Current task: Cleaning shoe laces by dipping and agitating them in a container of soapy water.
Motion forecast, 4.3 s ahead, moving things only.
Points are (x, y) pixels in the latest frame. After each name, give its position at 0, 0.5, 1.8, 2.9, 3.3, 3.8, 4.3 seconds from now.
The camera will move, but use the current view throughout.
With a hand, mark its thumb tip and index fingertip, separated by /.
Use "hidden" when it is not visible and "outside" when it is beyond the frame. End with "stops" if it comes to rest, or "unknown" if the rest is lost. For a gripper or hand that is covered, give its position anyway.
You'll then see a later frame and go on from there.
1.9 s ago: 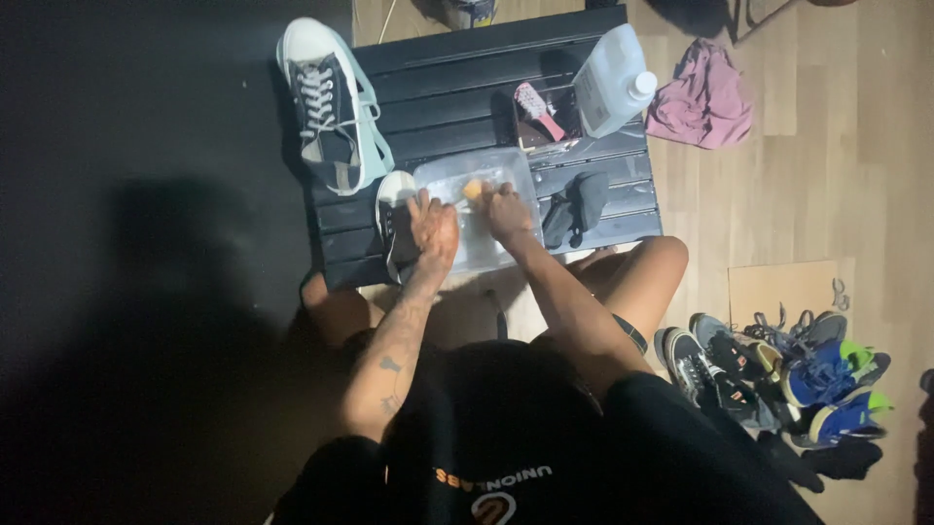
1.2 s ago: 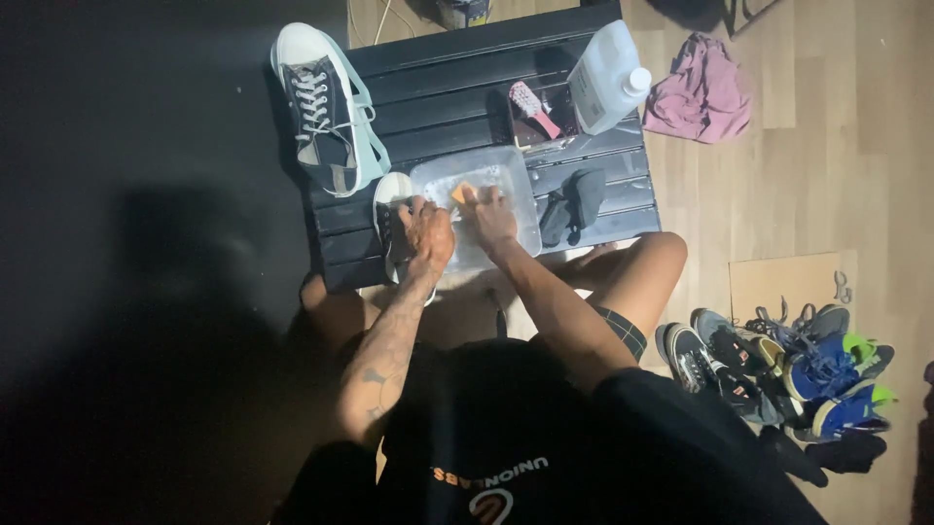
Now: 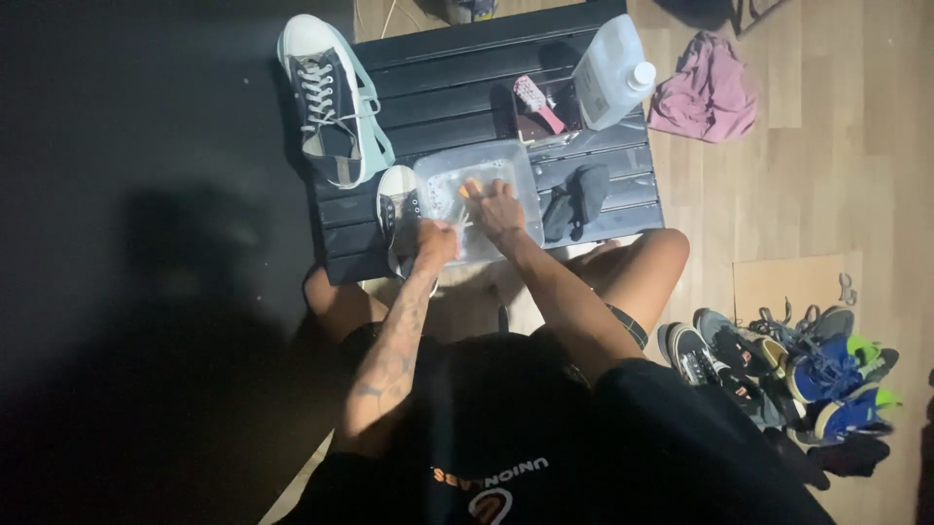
wooden scrub brush: (471, 193) (488, 177) (508, 193) (509, 189) (456, 204) (491, 183) (493, 189)
white shoelace: (460, 223) (454, 221) (457, 193) (461, 173) (431, 195) (403, 147) (479, 122)
left hand: (455, 232)/(457, 237) (437, 238)/(447, 241) (440, 186)/(445, 175) (458, 181)/(460, 167) (422, 191)/(427, 186) (404, 168)/(412, 161) (474, 147)/(486, 144)
right hand: (482, 208)/(478, 194) (488, 180)/(493, 169) (503, 192)/(504, 193) (507, 210)/(519, 192) (453, 215)/(454, 200) (489, 202)/(490, 187) (498, 205)/(492, 190)

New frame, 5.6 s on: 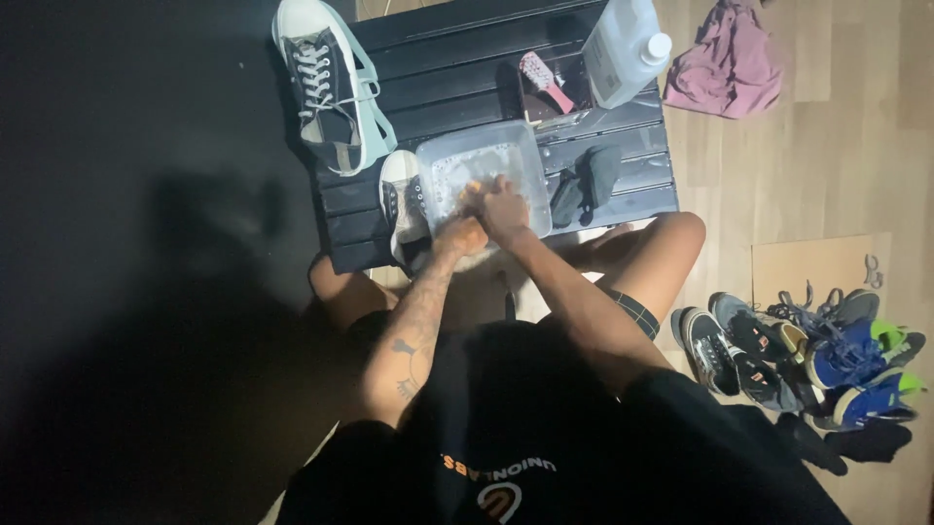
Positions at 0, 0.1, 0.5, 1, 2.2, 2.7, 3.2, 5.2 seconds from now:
wooden scrub brush: (477, 193) (475, 186) (451, 185) (461, 169) (473, 178) (486, 169) (494, 172) (494, 160)
white shoelace: (467, 211) (463, 209) hidden hidden (469, 197) (473, 202) hidden (466, 192)
left hand: (483, 231)/(476, 236) (483, 228)/(474, 235) (479, 233)/(480, 231) (480, 226)/(477, 230) (468, 207)/(466, 204) (465, 205)/(464, 206) (461, 211)/(445, 182) (446, 194)/(436, 205)
right hand: (477, 208)/(482, 200) (478, 204)/(483, 197) (461, 199)/(466, 187) (480, 180)/(484, 177) (482, 196)/(481, 179) (483, 182)/(483, 166) (488, 181)/(498, 158) (486, 177)/(499, 145)

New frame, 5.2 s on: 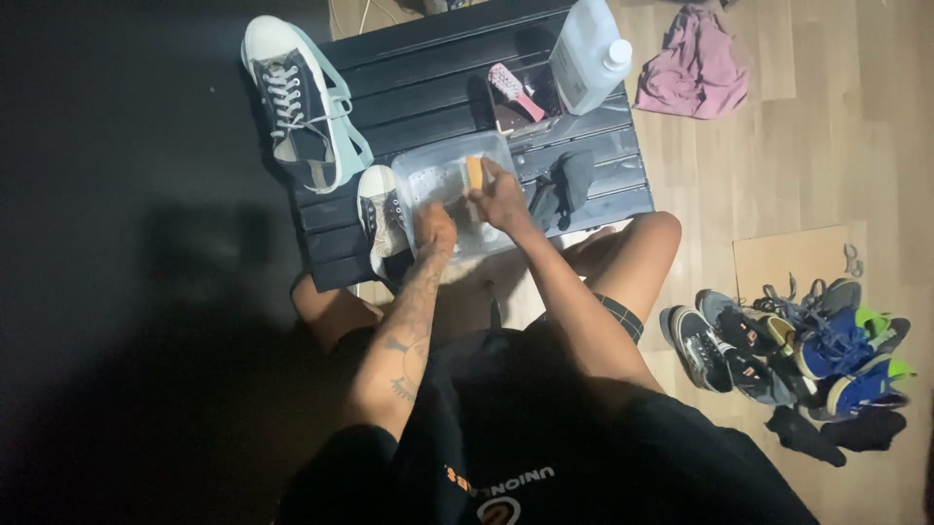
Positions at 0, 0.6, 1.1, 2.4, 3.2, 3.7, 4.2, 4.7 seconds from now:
wooden scrub brush: (474, 176) (476, 180) (478, 175) (472, 190) (513, 172) (510, 176) (462, 191) (451, 197)
white shoelace: (450, 209) hidden hidden hidden (454, 185) (445, 213) (446, 218) hidden
left hand: (429, 212)/(419, 223) (480, 227)/(460, 193) (444, 217)/(426, 180) (447, 220)/(449, 188) (455, 186)/(450, 177) (455, 240)/(446, 215) (459, 242)/(452, 244) (461, 247)/(456, 258)
right hand: (467, 194)/(479, 162) (465, 182)/(471, 167) (474, 197)/(483, 160) (476, 211)/(484, 176) (508, 176)/(517, 157) (506, 188)/(517, 165) (465, 210)/(466, 193) (463, 211)/(465, 201)

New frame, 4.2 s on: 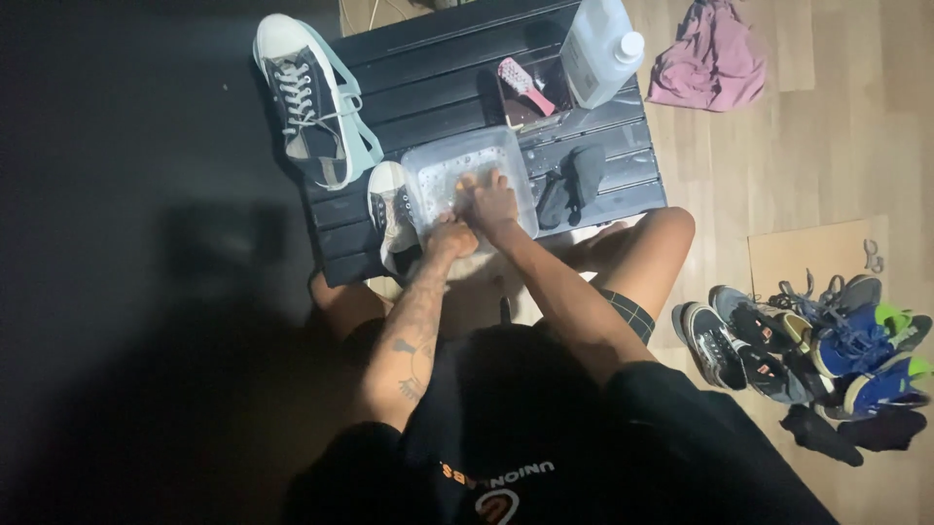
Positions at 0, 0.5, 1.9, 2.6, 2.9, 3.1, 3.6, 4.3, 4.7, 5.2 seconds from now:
wooden scrub brush: (470, 185) (459, 191) (472, 203) (510, 171) (486, 182) (478, 180) (505, 204) (545, 155) (555, 155) (555, 155)
white shoelace: (454, 213) hidden hidden (454, 180) (449, 179) (451, 179) (458, 188) (455, 196) (460, 179) (471, 192)
left hand: (467, 237)/(460, 238) (469, 241)/(464, 253) (465, 237)/(465, 237) (447, 182)/(450, 173) (438, 177)/(443, 168) (440, 178)/(446, 167) (454, 186)/(456, 176) (454, 194)/(457, 184) (451, 177)/(456, 166) (458, 205)/(469, 192)
right hand: (473, 204)/(474, 187) (471, 205)/(473, 195) (468, 216)/(485, 204) (510, 182)/(519, 168) (487, 193)/(498, 167) (488, 192)/(491, 169) (523, 188)/(521, 186) (561, 131)/(569, 133) (468, 207)/(471, 177) (480, 181)/(461, 182)

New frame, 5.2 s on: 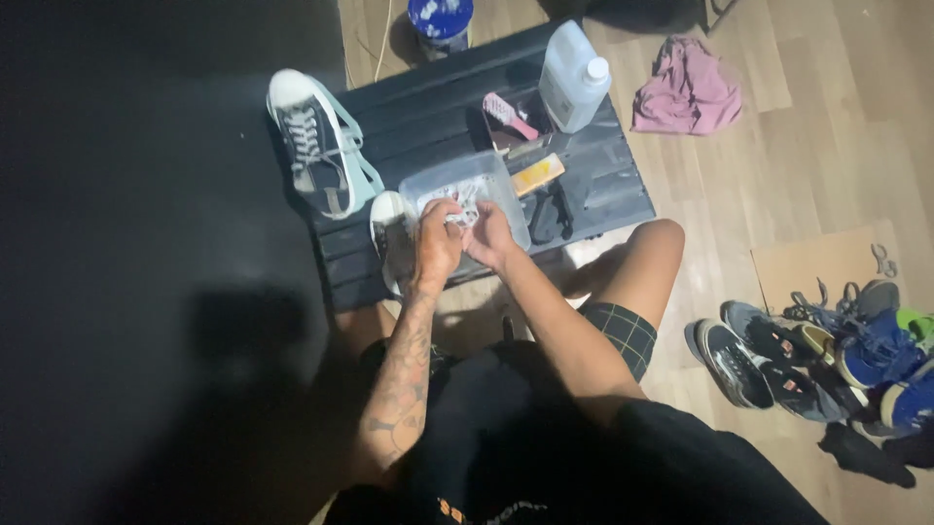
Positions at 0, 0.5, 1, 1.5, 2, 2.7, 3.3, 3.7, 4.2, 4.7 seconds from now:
white shoelace: (463, 213) (471, 226) (475, 222) (471, 211) (463, 201) (464, 215) (443, 204) (443, 206) (430, 199) (431, 175)
left hand: (450, 223)/(459, 210) (468, 204)/(469, 195) (478, 235)/(454, 189) (420, 244)/(403, 206) (421, 251)/(417, 217) (479, 236)/(454, 198) (441, 207)/(435, 191) (437, 205)/(433, 196) (409, 189)/(429, 193) (388, 228)/(404, 211)
right hand: (471, 204)/(455, 207) (458, 207)/(460, 225) (474, 195)/(458, 207) (466, 203)/(476, 218) (455, 196)/(468, 208) (466, 219)/(459, 197) (497, 182)/(493, 175) (468, 198)/(454, 203) (446, 171)/(441, 174) (474, 112)/(465, 107)

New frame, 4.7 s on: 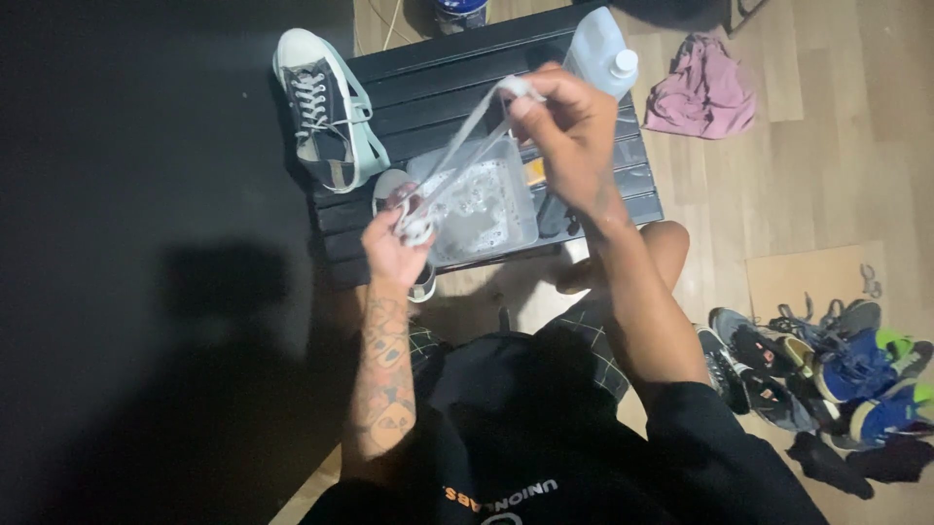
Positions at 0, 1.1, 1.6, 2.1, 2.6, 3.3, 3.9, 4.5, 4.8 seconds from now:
wooden scrub brush: (536, 171) (536, 171) (536, 171) (536, 171) (536, 171) (542, 165) (545, 162) (465, 185) (467, 184)
white shoelace: (452, 160) (697, 233) (715, 209) (568, 218) (472, 194) (468, 176) (466, 186) (438, 205) (432, 210)
clear plastic tub of soapy water: (471, 201) (471, 201) (473, 197) (470, 182) stops
left hand: (398, 210)/(415, 194) (445, 281)/(456, 273) (470, 247)/(480, 241) (555, 267)/(472, 212) (446, 197)/(443, 175) (454, 192)/(455, 180) (453, 186)/(455, 174) (422, 198)/(430, 187) (419, 201)/(428, 189)
right hand: (513, 101)/(503, 94) (741, 222)/(742, 190) (747, 203)/(735, 210) (577, 228)/(563, 212) (595, 82)/(596, 80) (527, 140)/(522, 138) (543, 172)/(550, 141) (457, 185)/(465, 171) (464, 162)/(458, 175)

